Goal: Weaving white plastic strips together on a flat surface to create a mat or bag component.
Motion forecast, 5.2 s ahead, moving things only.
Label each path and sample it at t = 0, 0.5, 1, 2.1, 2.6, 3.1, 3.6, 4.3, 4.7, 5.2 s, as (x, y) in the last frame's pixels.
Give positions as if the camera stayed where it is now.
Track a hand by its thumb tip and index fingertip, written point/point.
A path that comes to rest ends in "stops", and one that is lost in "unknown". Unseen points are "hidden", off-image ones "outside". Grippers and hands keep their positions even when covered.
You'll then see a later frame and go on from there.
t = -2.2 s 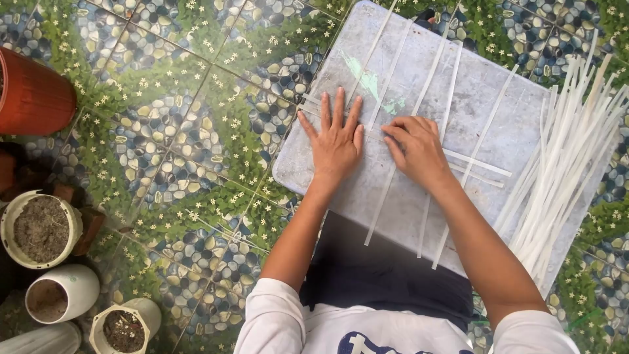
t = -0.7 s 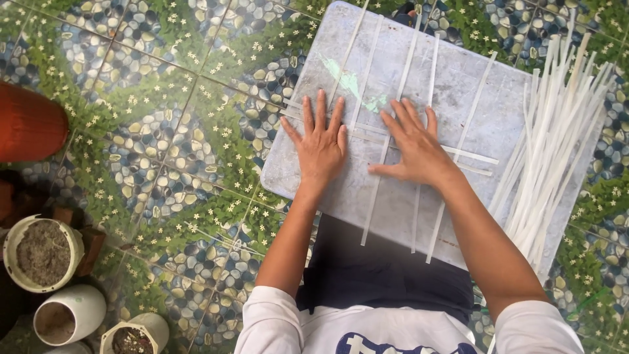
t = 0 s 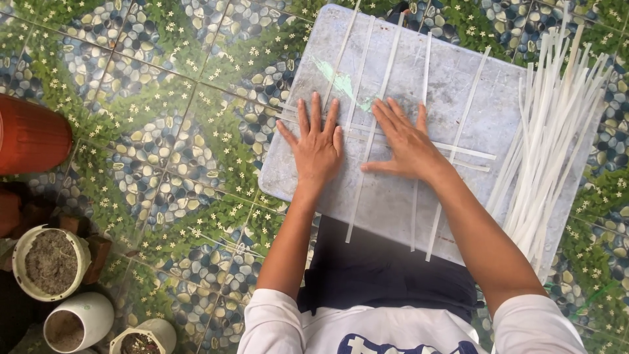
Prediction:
white plastic strip: (421, 143) (421, 143) (415, 140) (392, 136) stops
white plastic strip: (452, 153) (452, 153) (452, 153) (458, 160) (451, 160) (434, 155) (419, 147) (407, 147) stops
right hand: (362, 169)/(374, 108) (364, 167)/(377, 109) (407, 173)/(418, 124) (447, 196)/(460, 142) (455, 196)/(461, 139) (430, 188)/(441, 134) (413, 180)/(425, 130) (395, 181)/(413, 122) (394, 177)/(419, 113) (393, 167)/(421, 107)

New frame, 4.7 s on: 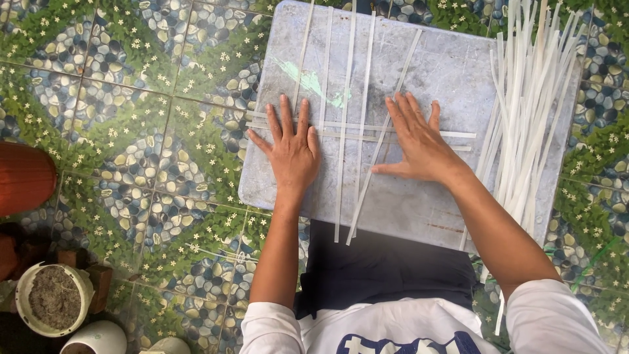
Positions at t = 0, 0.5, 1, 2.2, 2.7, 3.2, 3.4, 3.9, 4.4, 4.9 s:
left hand: (311, 128)/(306, 101) (312, 128)/(306, 100) (312, 127)/(306, 100) (311, 130)/(305, 102) (298, 193)/(268, 154) (391, 268)/(400, 257) (380, 250)/(385, 236) (400, 241)/(384, 215) (364, 213)/(364, 196) (385, 166)/(346, 131)
right hand: (372, 170)/(389, 100) (369, 161)/(390, 94) (377, 165)/(393, 101) (358, 198)/(355, 132) (445, 200)/(466, 147) (517, 175)/(533, 157) (514, 168)/(526, 155) (524, 179)/(533, 165) (524, 167)/(532, 164) (524, 162)/(534, 156)

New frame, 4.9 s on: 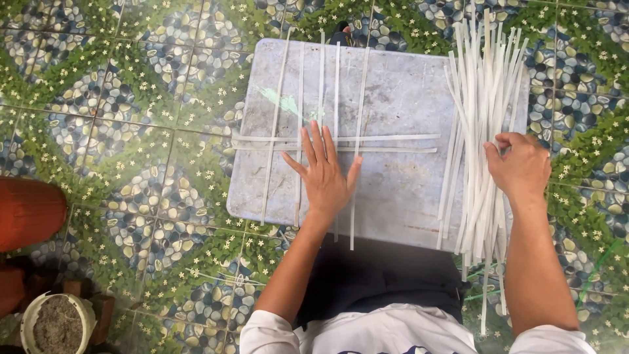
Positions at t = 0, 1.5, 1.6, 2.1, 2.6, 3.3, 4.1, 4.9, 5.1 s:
white plastic strip: hidden (468, 156) (460, 148) (477, 139) (454, 134) (449, 134) (429, 136) (420, 138) (420, 138)
left hand: (361, 157)/(324, 127) (371, 164)/(341, 129) (369, 164)/(341, 130) (370, 162)/(341, 129) (370, 162)/(340, 128) (368, 162)/(337, 128) stops
right hand: (491, 147)/(499, 140) (445, 139)/(437, 132) (442, 137)/(432, 130) (455, 133)/(446, 124) (433, 131)/(427, 128) (428, 130)/(421, 129) (408, 124)/(404, 120) (369, 109)/(369, 101) (337, 98)/(325, 82)

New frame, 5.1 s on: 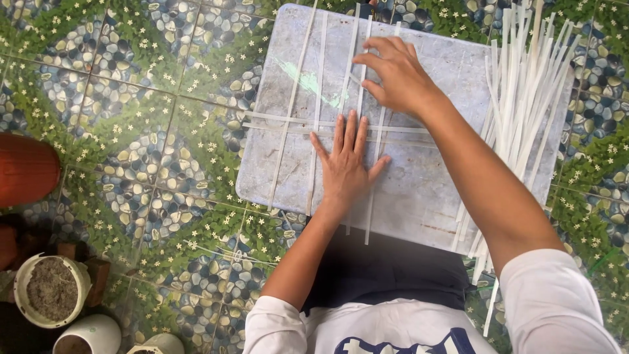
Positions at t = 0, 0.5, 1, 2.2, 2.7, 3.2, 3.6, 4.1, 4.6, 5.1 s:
white plastic strip: (454, 142) (454, 142) (455, 137) (459, 133) (454, 128) (444, 131) (422, 113) (413, 110) (407, 109) (404, 109)
left hand: (390, 158)/(362, 117) (390, 156)/(362, 116) (390, 157)/(362, 116) (391, 157)/(363, 116) (379, 153)/(341, 115) (346, 156)/(311, 128) stops
right hand: (369, 84)/(358, 64) (366, 79)/(346, 55) (369, 80)/(350, 66) (364, 85)/(350, 64) (355, 88)/(347, 67) (338, 85)/(337, 83) (319, 98)/(320, 97) (306, 107)/(308, 105) stops

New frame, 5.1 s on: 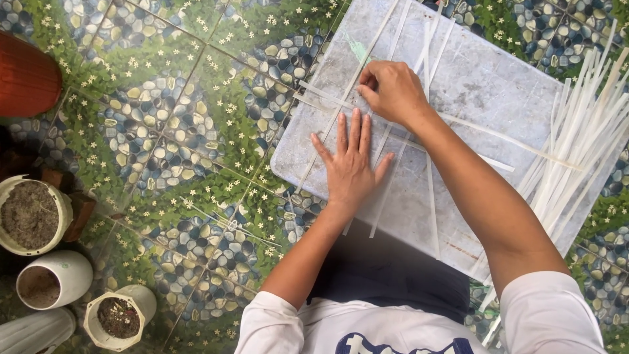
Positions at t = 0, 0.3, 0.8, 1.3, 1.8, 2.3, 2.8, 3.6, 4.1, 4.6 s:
white plastic strip: (349, 88) (349, 88) (349, 88) (349, 88) (349, 88) (349, 88) (349, 88) (339, 86) (340, 82) (340, 79)
white plastic strip: (474, 126) (470, 126) (465, 126) (436, 122) (439, 122) (430, 116) (433, 117) (430, 113) stops
right hand: (365, 88)/(365, 88) (364, 87)/(363, 88) (357, 89)/(355, 89) (333, 79)/(334, 79) (361, 92)/(360, 90) (351, 90)/(349, 87) (358, 91)/(346, 75) (356, 66)/(339, 59) (353, 60)/(342, 47) (363, 30)/outside

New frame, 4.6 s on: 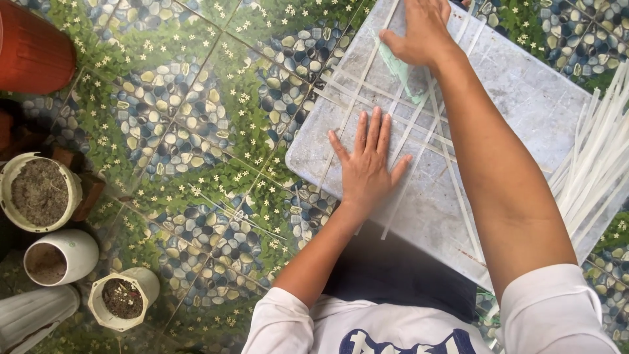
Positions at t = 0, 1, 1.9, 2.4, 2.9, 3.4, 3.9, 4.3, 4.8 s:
white plastic strip: (362, 82) (349, 87) (341, 83) (338, 85) (339, 84) (338, 81) (337, 86) (349, 90) (359, 91)
white plastic strip: (452, 120) (452, 120) (440, 122) (439, 124) (440, 124) (439, 125) stops
right hand: (388, 32)/outside (339, 62)/(327, 20) (352, 66)/(332, 50) (348, 68)/(345, 61) (353, 67)/(336, 44) (363, 65)/(345, 52) (367, 65)/(337, 46) (366, 68)/(358, 63) (371, 78)/(369, 73)

